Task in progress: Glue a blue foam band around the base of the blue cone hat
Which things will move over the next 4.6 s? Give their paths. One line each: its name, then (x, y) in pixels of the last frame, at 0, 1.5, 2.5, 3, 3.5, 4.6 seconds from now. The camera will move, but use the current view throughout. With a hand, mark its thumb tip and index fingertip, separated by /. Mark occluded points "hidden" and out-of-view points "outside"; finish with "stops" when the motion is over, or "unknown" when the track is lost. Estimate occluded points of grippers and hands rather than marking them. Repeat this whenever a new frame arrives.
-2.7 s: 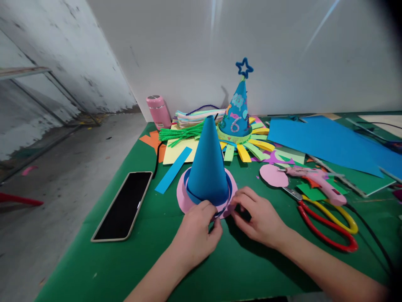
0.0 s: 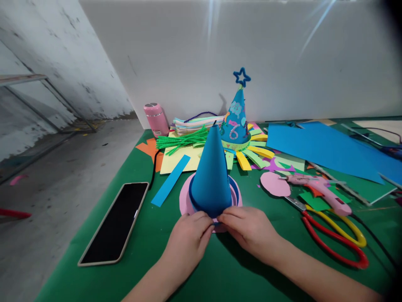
blue foam band: (217, 224) (209, 232) (210, 225) (209, 222) (216, 225) (225, 233)
blue cone hat with pink brim: (212, 178) (230, 199) (230, 194) (230, 194) (218, 189) (222, 179)
left hand: (211, 228)/(217, 230) (184, 229)/(191, 227) (190, 199)/(196, 185) (191, 201)/(197, 183) (195, 196)/(197, 181) (228, 243)/(227, 226)
right hand: (226, 225)/(218, 224) (230, 229)/(223, 232) (232, 225)/(226, 225) (230, 223)/(225, 225) (238, 231)/(228, 229) (289, 230)/(282, 217)

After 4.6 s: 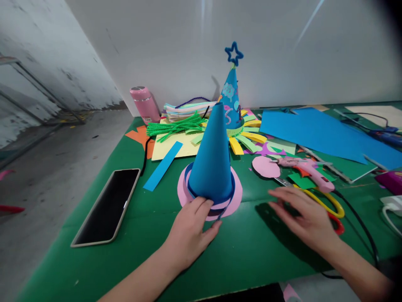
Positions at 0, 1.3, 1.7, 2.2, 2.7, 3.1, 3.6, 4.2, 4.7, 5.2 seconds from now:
pink hot glue gun: (308, 169) (339, 168) (320, 200) (278, 232) (265, 230) (263, 232) (263, 234) (274, 224) (273, 227) (271, 229)
left hand: (217, 220)/(216, 205) (211, 211)/(217, 213) (211, 208)/(215, 214) (210, 205)/(214, 212) (209, 204)/(213, 213) stops
right hand: (274, 205)/(269, 194) (351, 177)/(335, 183) (323, 227)/(311, 218) (277, 261)/(267, 240) (263, 254)/(253, 226) (266, 261)/(258, 240) (266, 261)/(257, 247) (274, 251)/(265, 235) (276, 256)/(266, 236) (273, 256)/(264, 240)

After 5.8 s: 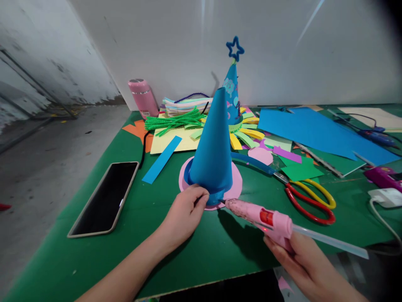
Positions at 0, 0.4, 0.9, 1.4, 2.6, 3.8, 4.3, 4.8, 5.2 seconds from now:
pink hot glue gun: (266, 218) (271, 216) (270, 217) (268, 218) (340, 172) (316, 167) stops
right hand: (270, 245)/(261, 228) (275, 241)/(266, 226) (275, 244)/(265, 226) (271, 243)/(261, 223) (331, 184)/(331, 185) (248, 190)/(238, 194) (238, 199)/(231, 201) (239, 204)/(233, 203) (235, 195)/(233, 198)

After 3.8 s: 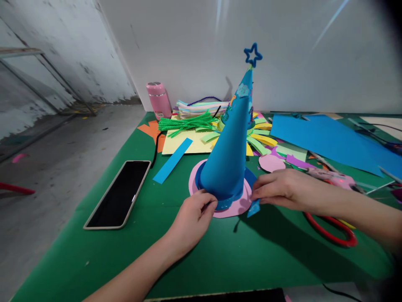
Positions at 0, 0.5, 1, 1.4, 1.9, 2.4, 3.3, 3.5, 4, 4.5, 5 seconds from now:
left hand: (215, 202)/(220, 210) (217, 203)/(222, 211) (219, 206)/(224, 212) (219, 204)/(224, 211) (219, 204)/(224, 210) (227, 212)/(227, 210) (224, 210)/(228, 218) (223, 209)/(226, 210) (231, 208)/(227, 215) (230, 205)/(225, 214) (226, 204)/(222, 212)
right hand: (261, 199)/(249, 203) (249, 208)/(241, 209) (249, 213)/(243, 212) (245, 203)/(243, 206) (242, 202)/(240, 203) (241, 204)/(237, 204) (238, 209)/(232, 207) (238, 207)/(232, 208) (236, 208)/(234, 210) (236, 207)/(237, 210) (230, 202)/(224, 195)

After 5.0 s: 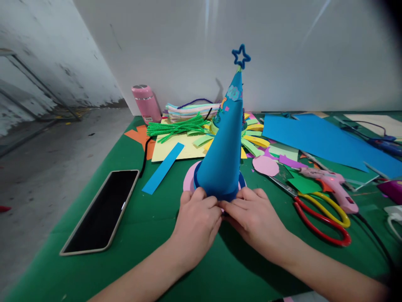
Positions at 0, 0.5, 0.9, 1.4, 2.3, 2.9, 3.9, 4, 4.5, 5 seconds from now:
blue foam band: (224, 211) (223, 211) (224, 211) (222, 217) (223, 210) (225, 209) (225, 205) (225, 205) (228, 203) (232, 207)
left hand: (221, 214)/(217, 223) (219, 216)/(222, 218) (219, 218)/(220, 223) (217, 223)/(218, 222) (217, 215)/(218, 216) (223, 213)/(222, 213) (218, 210)/(219, 212) (218, 210)/(220, 212) (225, 207)/(222, 208) (225, 208)/(224, 211)
right hand: (226, 211)/(219, 204) (225, 212)/(214, 190) (225, 213)/(214, 193) (226, 211)/(213, 192) (228, 210)/(214, 188) (228, 208)/(216, 187) (228, 206)/(217, 187) (228, 206)/(217, 187) (230, 204)/(222, 188) (235, 209)/(227, 193)

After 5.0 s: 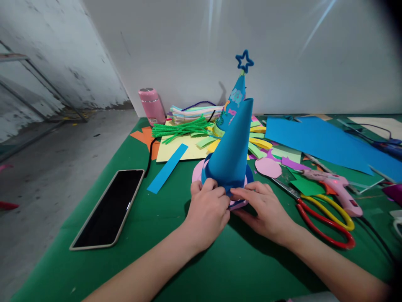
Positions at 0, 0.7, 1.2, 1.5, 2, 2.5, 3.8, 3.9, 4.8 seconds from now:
blue foam band: (235, 206) (231, 207) (228, 204) (231, 203) (236, 201) (234, 200) (228, 206) (228, 206) (217, 228)
blue cone hat with pink brim: (230, 154) (229, 153) (229, 152) (230, 152) (231, 152) (231, 152) (230, 163) (230, 163) (215, 182)
left hand: (228, 207)/(227, 211) (225, 213)/(230, 214) (225, 210)/(227, 214) (225, 208)/(227, 212) (229, 205)/(226, 212) (226, 204)/(221, 211) (211, 206)/(200, 173) (208, 214)/(198, 181) (204, 229)/(189, 180)
right hand: (238, 209)/(230, 192) (236, 209)/(226, 195) (235, 208)/(222, 202) (236, 205)/(226, 186) (238, 202)/(227, 179) (238, 200)/(227, 179) (244, 203)/(252, 167) (243, 209)/(250, 172) (235, 224)/(235, 180)

